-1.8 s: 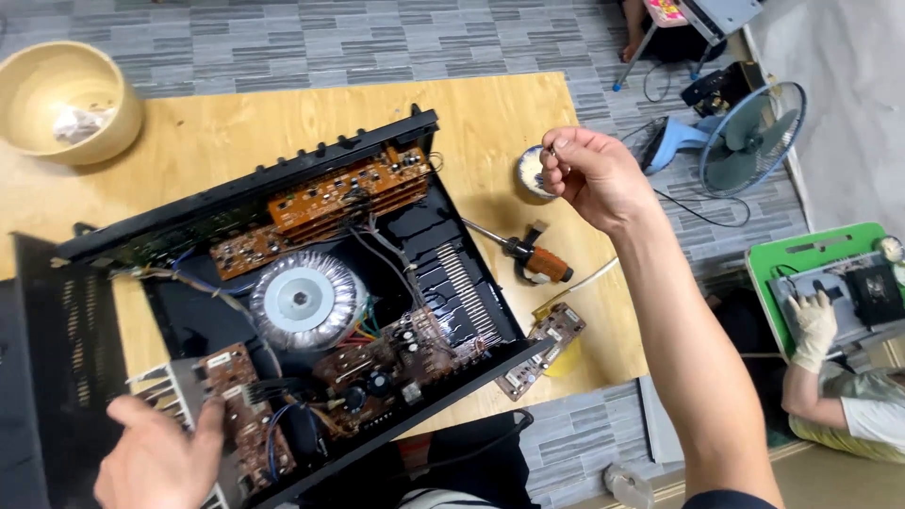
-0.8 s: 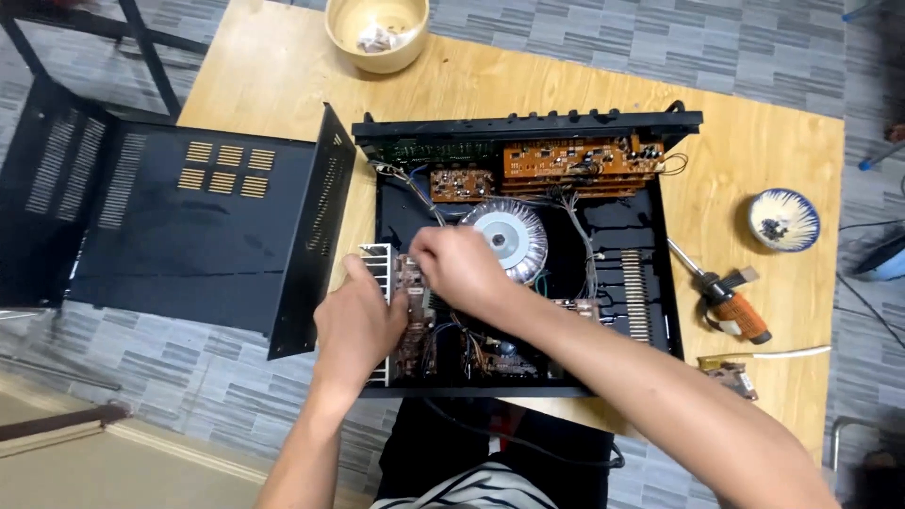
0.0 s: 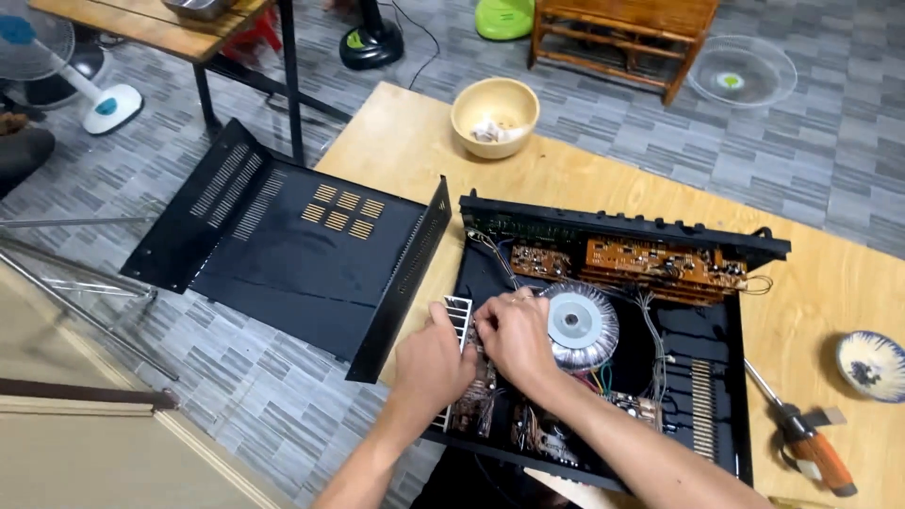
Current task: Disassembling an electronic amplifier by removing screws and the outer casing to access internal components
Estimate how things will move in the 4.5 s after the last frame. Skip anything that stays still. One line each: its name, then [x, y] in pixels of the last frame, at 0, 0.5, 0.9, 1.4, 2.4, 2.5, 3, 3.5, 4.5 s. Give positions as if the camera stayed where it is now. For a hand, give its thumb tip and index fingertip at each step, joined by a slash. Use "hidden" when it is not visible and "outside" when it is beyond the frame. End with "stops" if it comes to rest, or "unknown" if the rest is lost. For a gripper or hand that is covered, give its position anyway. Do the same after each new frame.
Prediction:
narrow brown circuit board: [478, 379] [474, 389] [473, 384] [476, 375] [476, 374] [477, 375] [480, 373] [500, 339] [515, 309]
left hand: [472, 348]/[441, 320] [470, 352]/[440, 326] [470, 352]/[441, 328] [473, 353]/[443, 328] [471, 353]/[444, 329] [470, 356]/[445, 329] [472, 355]/[445, 330] [479, 348]/[435, 301] [465, 367]/[470, 340]
right hand: [478, 324]/[479, 327] [478, 325]/[481, 324] [483, 315]/[487, 315] [489, 321]/[480, 318] [490, 338]/[490, 337] [486, 342]/[488, 341] [483, 336]/[487, 327] [515, 306]/[508, 296] [553, 265]/[545, 258]

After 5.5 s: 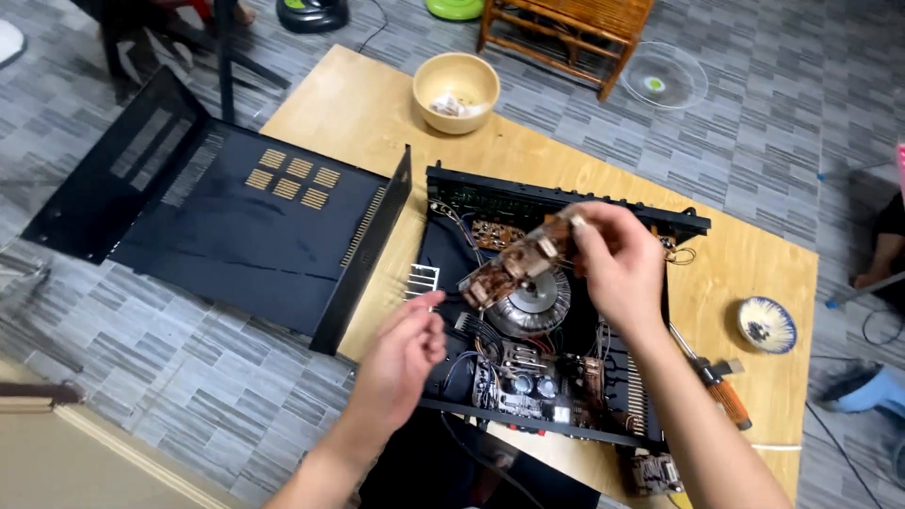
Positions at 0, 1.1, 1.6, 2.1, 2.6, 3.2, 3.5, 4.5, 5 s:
narrow brown circuit board: [520, 260] [462, 275] [462, 283] [461, 307] [461, 313] [451, 324] [450, 326] [442, 336] [440, 334]
small screw: hidden hidden [512, 248] [492, 268] [480, 269] hidden hidden hidden hidden
left hand: [428, 315]/[444, 299] [450, 246]/[488, 254] [457, 266]/[471, 279] [470, 303]/[451, 272] [454, 299]/[452, 271] [435, 288]/[433, 265] [450, 310]/[421, 249] [438, 299]/[434, 277] [436, 288]/[432, 276]
right hand: [574, 229]/[566, 219] [476, 277]/[479, 284] [523, 237]/[509, 242] [499, 261]/[492, 262] [482, 279]/[479, 264] [473, 276]/[466, 272] [471, 279]/[464, 278] [454, 286]/[457, 286] [450, 278]/[450, 280]

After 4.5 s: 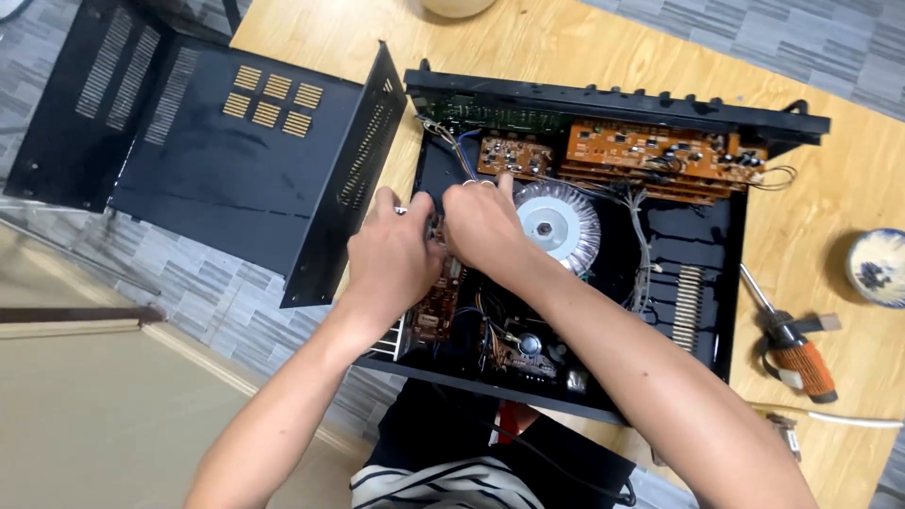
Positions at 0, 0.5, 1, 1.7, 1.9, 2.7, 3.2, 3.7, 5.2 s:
left hand: [429, 249]/[422, 223] [431, 233]/[427, 217] [446, 223]/[436, 207] [434, 227]/[435, 214] [438, 228]/[433, 215] [449, 238]/[451, 239] [448, 245]/[451, 243] [458, 233]/[458, 231] [451, 235]/[464, 237]
right hand: [457, 227]/[461, 226] [451, 218]/[453, 219] [454, 203]/[442, 172] [447, 223]/[430, 184] [448, 229]/[434, 195] [463, 232]/[452, 179] [467, 234]/[453, 172] [462, 236]/[459, 185] [453, 242]/[450, 221]

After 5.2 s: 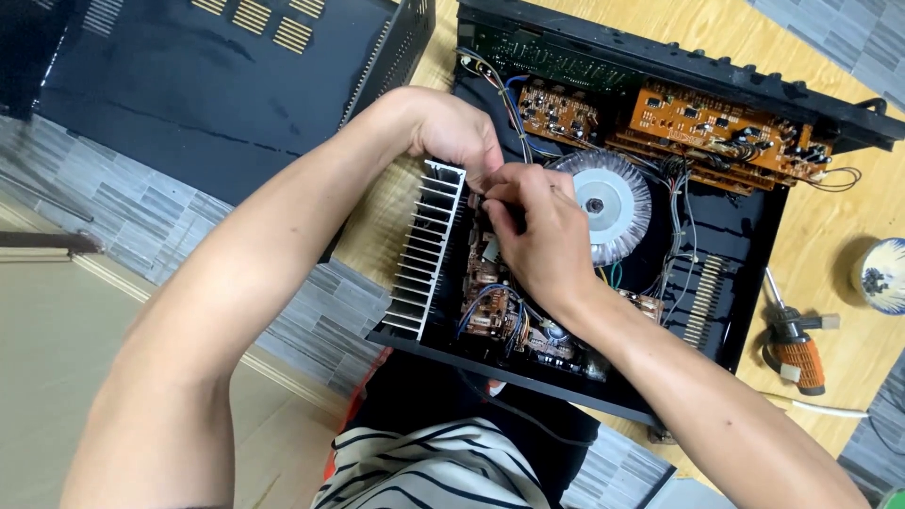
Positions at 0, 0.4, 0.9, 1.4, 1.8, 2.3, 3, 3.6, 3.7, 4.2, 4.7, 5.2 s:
narrow brown circuit board: [485, 266] [485, 266] [484, 266] [471, 266] [473, 262] [471, 262] [467, 266] stops
left hand: [481, 195]/[495, 198] [483, 198]/[492, 202] [474, 196]/[485, 200] [468, 190]/[468, 187] [466, 183]/[474, 185] [465, 185]/[472, 184] [465, 185]/[472, 189] [462, 180]/[466, 183] [460, 182]/[468, 187] [471, 188]/[474, 183] [468, 188]/[475, 183] [473, 178]/[479, 183]
right hand: [493, 205]/[498, 182] [493, 198]/[503, 185] [483, 203]/[492, 187] [478, 208]/[478, 200] [482, 199]/[480, 198] [480, 202]/[480, 201] [478, 206]/[483, 200] [477, 212]/[481, 193] [477, 202]/[486, 202] [473, 207]/[477, 190] [471, 199]/[477, 199] [470, 213]/[474, 196]

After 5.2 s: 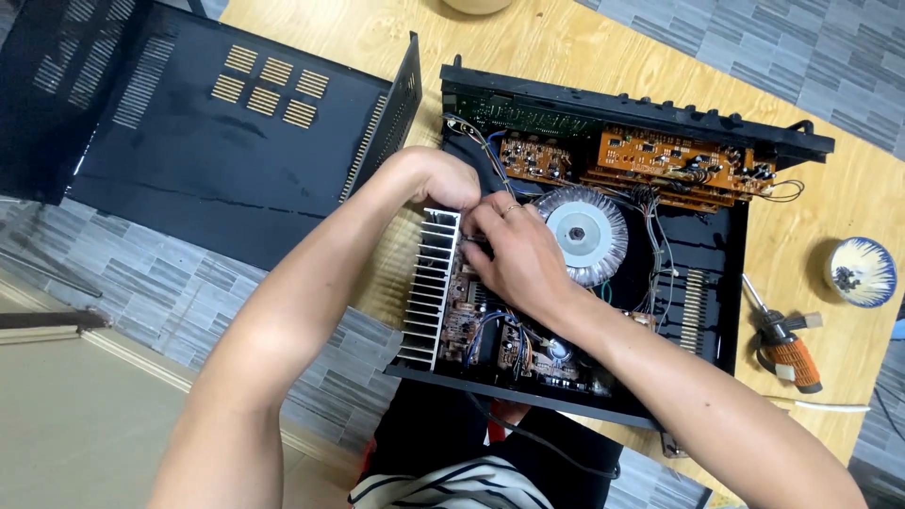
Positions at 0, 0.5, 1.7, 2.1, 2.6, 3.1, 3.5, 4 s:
left hand: [466, 218]/[472, 222] [463, 225]/[470, 226] [462, 230]/[464, 230] [458, 228]/[471, 231] [457, 220]/[473, 225] [460, 224]/[473, 230] [461, 219]/[471, 228] [456, 212]/[448, 228]

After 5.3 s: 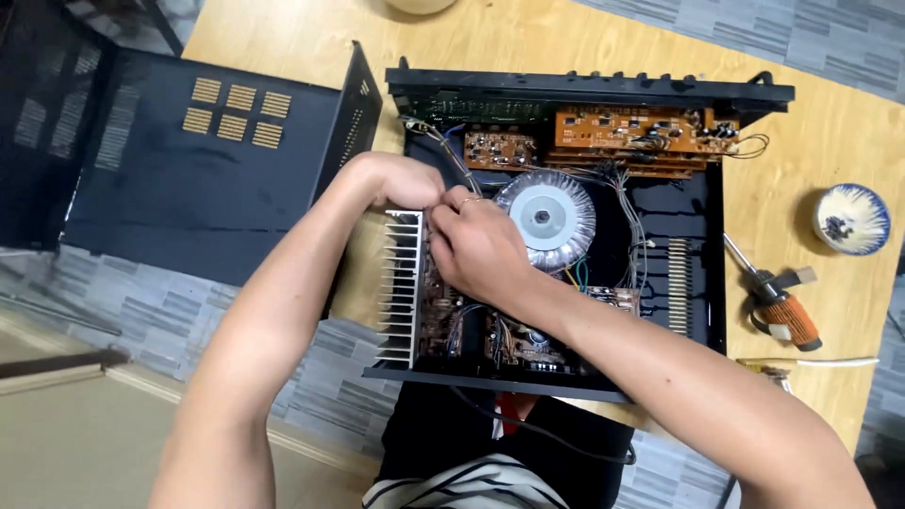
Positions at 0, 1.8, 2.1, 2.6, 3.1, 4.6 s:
orange-handled screwdriver: [768, 290] [768, 300] [588, 248] [582, 245] [583, 243] [575, 244]
left hand: [424, 209]/[430, 230] [433, 227]/[442, 229] [434, 227]/[445, 229] [435, 228]/[445, 231] [443, 227]/[451, 221] [434, 227]/[445, 231]
right hand: [435, 237]/[443, 235] [754, 321]/[765, 296] [622, 265]/[645, 240] [613, 258]/[634, 233] [613, 262]/[628, 226] [650, 254]/[661, 226]

